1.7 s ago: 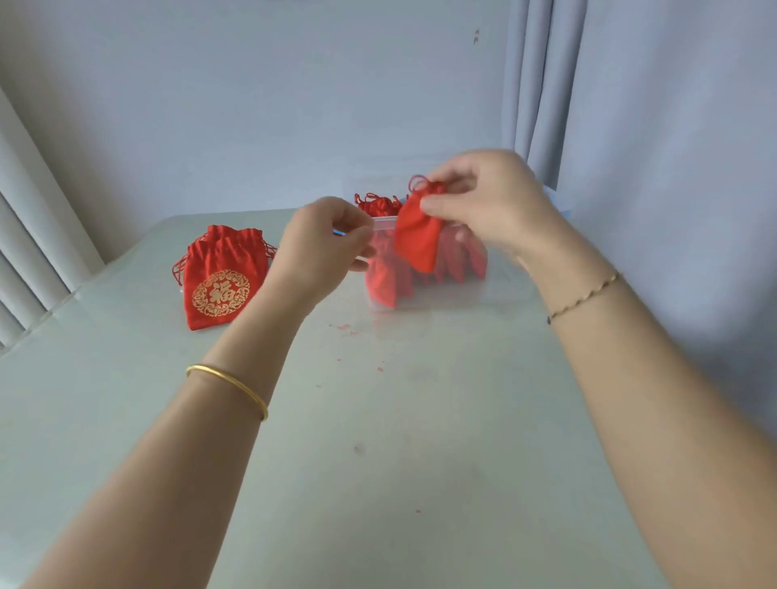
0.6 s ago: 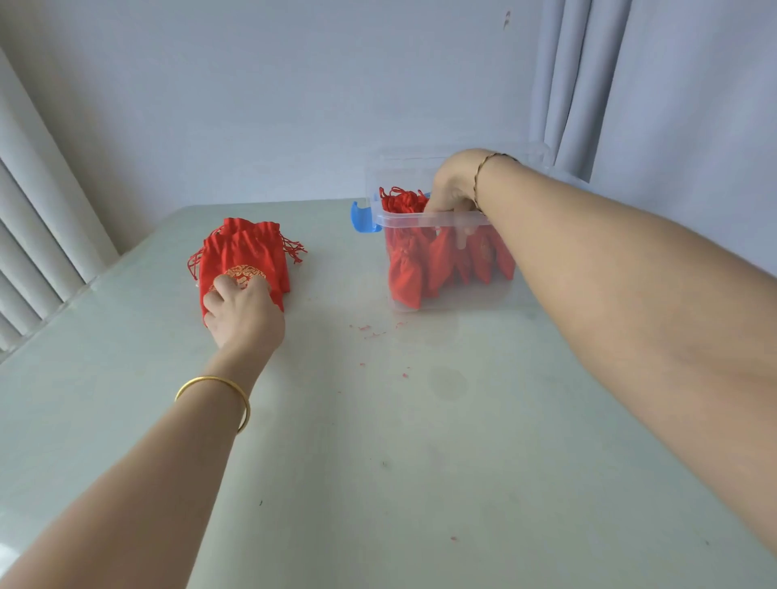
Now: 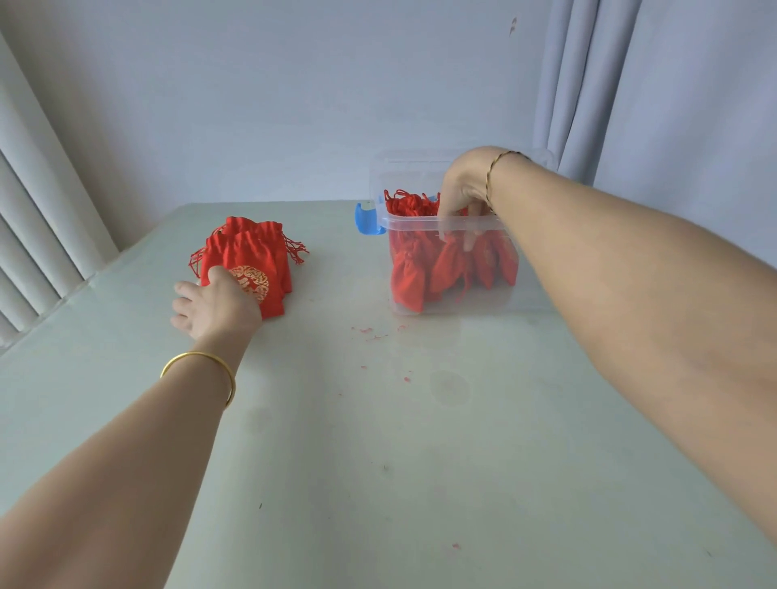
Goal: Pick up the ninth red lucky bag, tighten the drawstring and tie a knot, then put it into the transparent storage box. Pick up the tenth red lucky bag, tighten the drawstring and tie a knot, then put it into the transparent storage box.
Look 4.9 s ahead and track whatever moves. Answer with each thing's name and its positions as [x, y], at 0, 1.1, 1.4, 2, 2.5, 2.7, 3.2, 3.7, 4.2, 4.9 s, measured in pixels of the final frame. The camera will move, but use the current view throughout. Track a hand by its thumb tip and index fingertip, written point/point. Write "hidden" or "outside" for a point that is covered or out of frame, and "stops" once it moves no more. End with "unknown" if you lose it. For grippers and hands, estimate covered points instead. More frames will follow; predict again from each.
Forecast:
red drawstring lucky bag: [449, 262] hidden hidden hidden [468, 295] [468, 295] [468, 295] [468, 295] hidden hidden
red drawstring lucky bag: [239, 272] [383, 343] [411, 363] [423, 345] [410, 339] [408, 339] [398, 341] [408, 366] [403, 351] [426, 361]
left hand: [238, 300]/[221, 286] [360, 341]/[378, 311] [389, 294]/[400, 281] [379, 255]/[405, 279] [337, 259]/[332, 300] [326, 252]/[322, 298] [288, 196]/[303, 245] [436, 278]/[422, 301] [408, 249]/[426, 258] [414, 268]/[440, 238]
right hand: [450, 231]/[461, 239] [374, 296]/[367, 290] [410, 316]/[405, 297] [475, 248]/[471, 254] [489, 278]/[482, 279] [488, 268]/[490, 290] [504, 242]/[507, 261] [445, 203]/[423, 235] [441, 250]/[450, 274] [422, 272]/[411, 278]

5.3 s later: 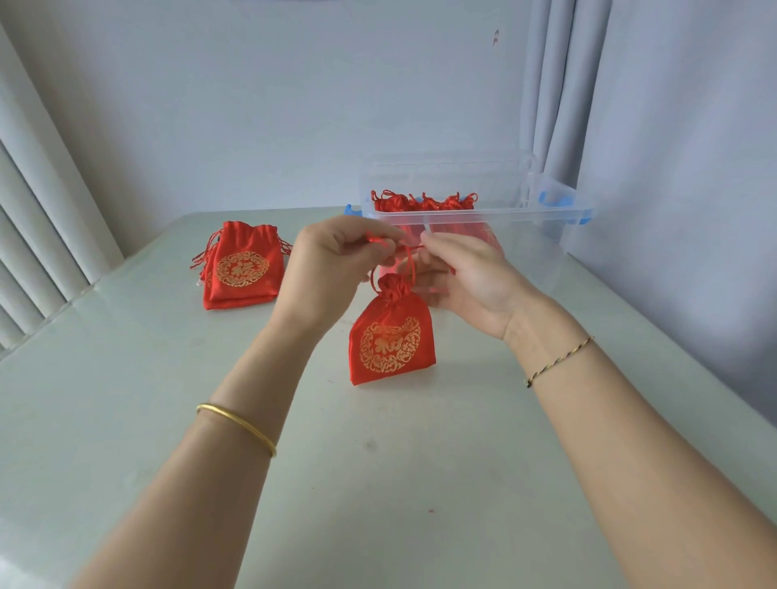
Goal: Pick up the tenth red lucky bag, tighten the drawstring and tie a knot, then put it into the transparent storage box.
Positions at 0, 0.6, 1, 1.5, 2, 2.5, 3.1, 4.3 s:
red drawstring lucky bag: [392, 333] [403, 315] [378, 334] [389, 355] [379, 352] [376, 350] [390, 338] [454, 163]
left hand: [386, 244]/[406, 235] [324, 230]/[355, 257] [358, 224]/[373, 250] [402, 271]/[409, 286] [380, 263]/[380, 272] [378, 257]/[363, 232] [394, 265]/[396, 256] [387, 200]/[396, 189]
right hand: [415, 234]/[418, 262] [455, 213]/[468, 245] [448, 229]/[461, 256] [427, 230]/[416, 260] [382, 283]/[387, 272] [397, 265]/[398, 283] [394, 264]/[400, 267] [477, 117]/[476, 118]

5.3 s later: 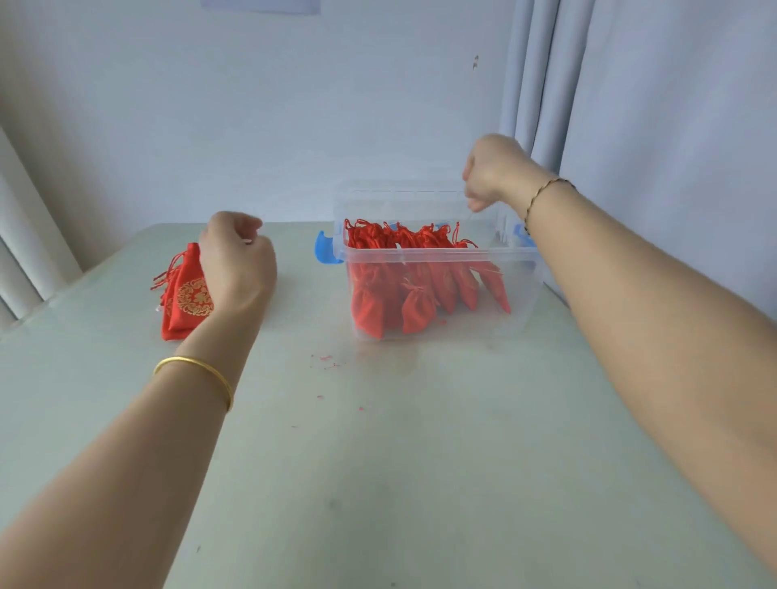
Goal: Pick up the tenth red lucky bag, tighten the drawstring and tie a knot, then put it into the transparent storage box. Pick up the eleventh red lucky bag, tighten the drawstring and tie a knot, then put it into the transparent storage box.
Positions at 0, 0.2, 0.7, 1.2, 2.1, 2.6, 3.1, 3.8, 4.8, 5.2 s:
red drawstring lucky bag: [194, 290] [207, 286] [200, 291] [308, 392] [325, 387] [328, 388] [341, 372] [344, 327] [325, 392] [324, 397]
left hand: [247, 241]/[255, 220] [230, 316]/[232, 298] [211, 333]/[227, 322] [288, 400]/[320, 407] [311, 328]/[315, 316] [304, 331]/[314, 318] [268, 317]/[275, 321] [216, 262]/[209, 279] [361, 281]/[369, 290] [350, 295]/[345, 288]
right hand: [472, 185]/[467, 189] [384, 188]/[359, 181] [310, 320]/[299, 321] [317, 337]/[313, 343] [395, 313]/[394, 329] [392, 286]/[385, 290] [423, 286]/[418, 291] [463, 286]/[465, 299] [373, 264]/[362, 301] [375, 295]/[373, 330]

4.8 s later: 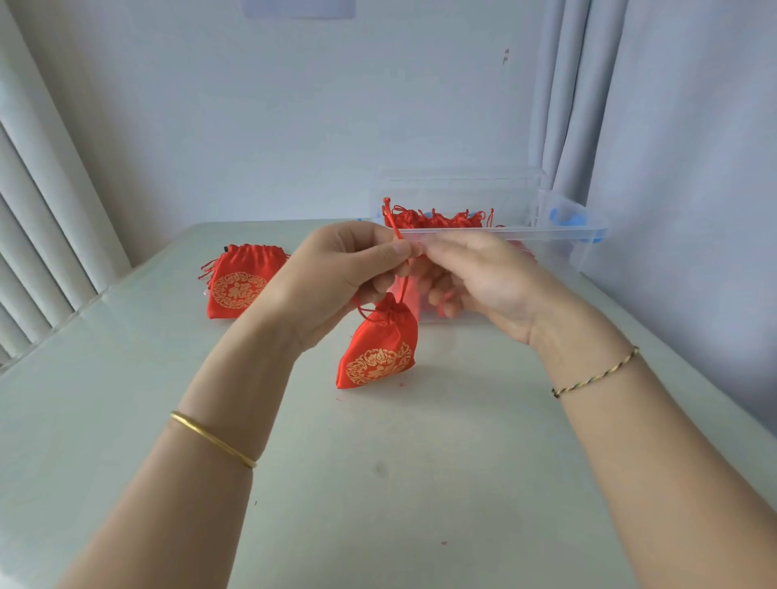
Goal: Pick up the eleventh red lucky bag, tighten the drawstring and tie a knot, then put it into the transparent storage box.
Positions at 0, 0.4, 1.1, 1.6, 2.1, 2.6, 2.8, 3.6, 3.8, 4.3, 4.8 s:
red drawstring lucky bag: [381, 346] [381, 350] [397, 360] [398, 328] [397, 348] [395, 347] [392, 345] [391, 347] [394, 348] [394, 333] [402, 333]
left hand: [409, 248]/[416, 259] [397, 264]/[394, 254] [394, 248]/[415, 235] [323, 224]/[333, 262] [413, 289]/[409, 299] [406, 274]/[402, 285] [390, 260]/[391, 265] [391, 261]/[398, 252] [404, 272]/[404, 263] [357, 261]/[360, 270] [404, 242]/[408, 254]
right hand: [419, 234]/[409, 270] [420, 265]/[419, 298] [418, 245]/[416, 267] [443, 242]/[463, 264] [435, 215]/[439, 244] [419, 271]/[415, 260] [394, 282]/[408, 271] [399, 274]/[410, 280] [401, 271]/[416, 279] [428, 283]/[432, 282] [396, 283]/[408, 286]

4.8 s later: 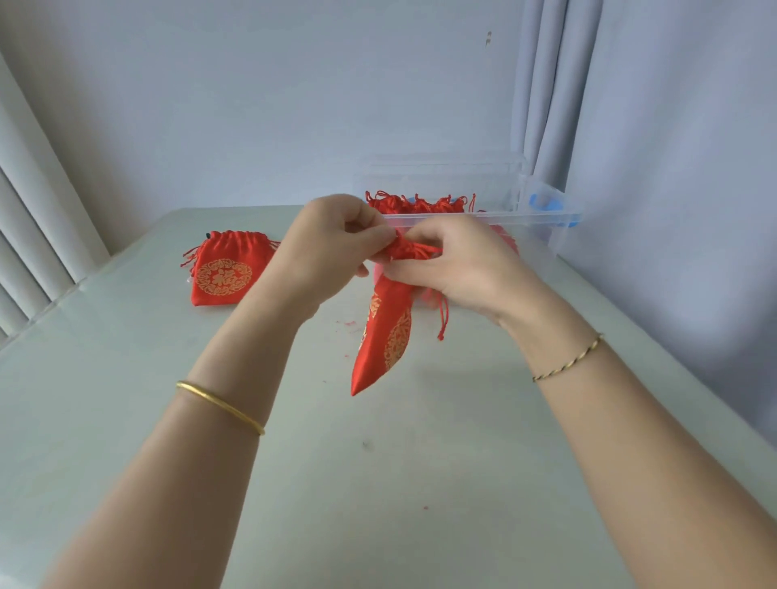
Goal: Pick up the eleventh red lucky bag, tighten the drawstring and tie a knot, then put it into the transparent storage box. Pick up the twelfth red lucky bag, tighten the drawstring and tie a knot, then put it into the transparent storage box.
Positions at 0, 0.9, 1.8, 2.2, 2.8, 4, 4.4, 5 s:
red drawstring lucky bag: [386, 316] [479, 252] [451, 259] stops
red drawstring lucky bag: [227, 270] [227, 270] [233, 269] [237, 276] [335, 329] [355, 322] [350, 321] [355, 303]
left hand: [386, 228]/[390, 238] [321, 189]/[332, 175] [207, 290]/[189, 286] [241, 299]/[233, 289] [320, 274]/[325, 282] [295, 237]/[317, 252] [283, 245]/[293, 264] [262, 197]/[261, 226]
right hand: [379, 267]/[392, 270] [452, 190]/[471, 186] [315, 275]/[313, 287] [317, 292]/[334, 310] [357, 327]/[343, 305] [431, 287]/[425, 282] [439, 265]/[440, 277] [458, 231]/[458, 251]

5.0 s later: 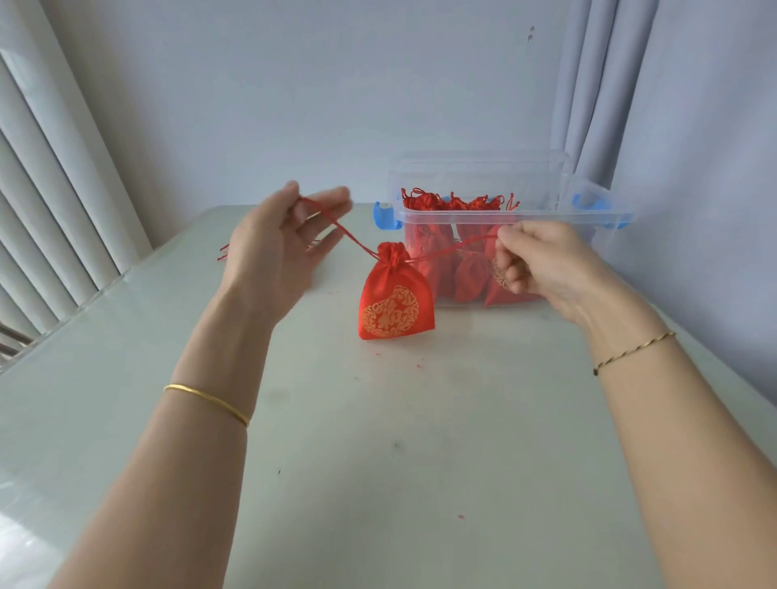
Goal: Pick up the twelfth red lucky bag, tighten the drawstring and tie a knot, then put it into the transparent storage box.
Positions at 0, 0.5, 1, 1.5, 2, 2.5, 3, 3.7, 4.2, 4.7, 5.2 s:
red drawstring lucky bag: [395, 298] [401, 320] [397, 314] [414, 321] [402, 337] [423, 341] [393, 331] [410, 311] [419, 332] [418, 325] [410, 308]
left hand: [302, 190]/[302, 218] [431, 242]/[433, 251] [405, 220]/[422, 222] [419, 248]/[446, 223] [405, 227]/[438, 182] [410, 224]/[424, 190] [402, 226]/[414, 209] [318, 240]/[330, 249] [440, 268]/[422, 283] [414, 250]/[423, 265] [394, 251]/[398, 261]
right hand: [499, 229]/[498, 250] [433, 193]/[428, 221] [430, 218]/[441, 251] [444, 218]/[422, 232] [418, 239]/[413, 254] [443, 217]/[430, 240] [448, 235]/[444, 251] [489, 260]/[490, 275] [450, 208]/[442, 234] [435, 257]/[430, 247] [402, 274]/[404, 265]

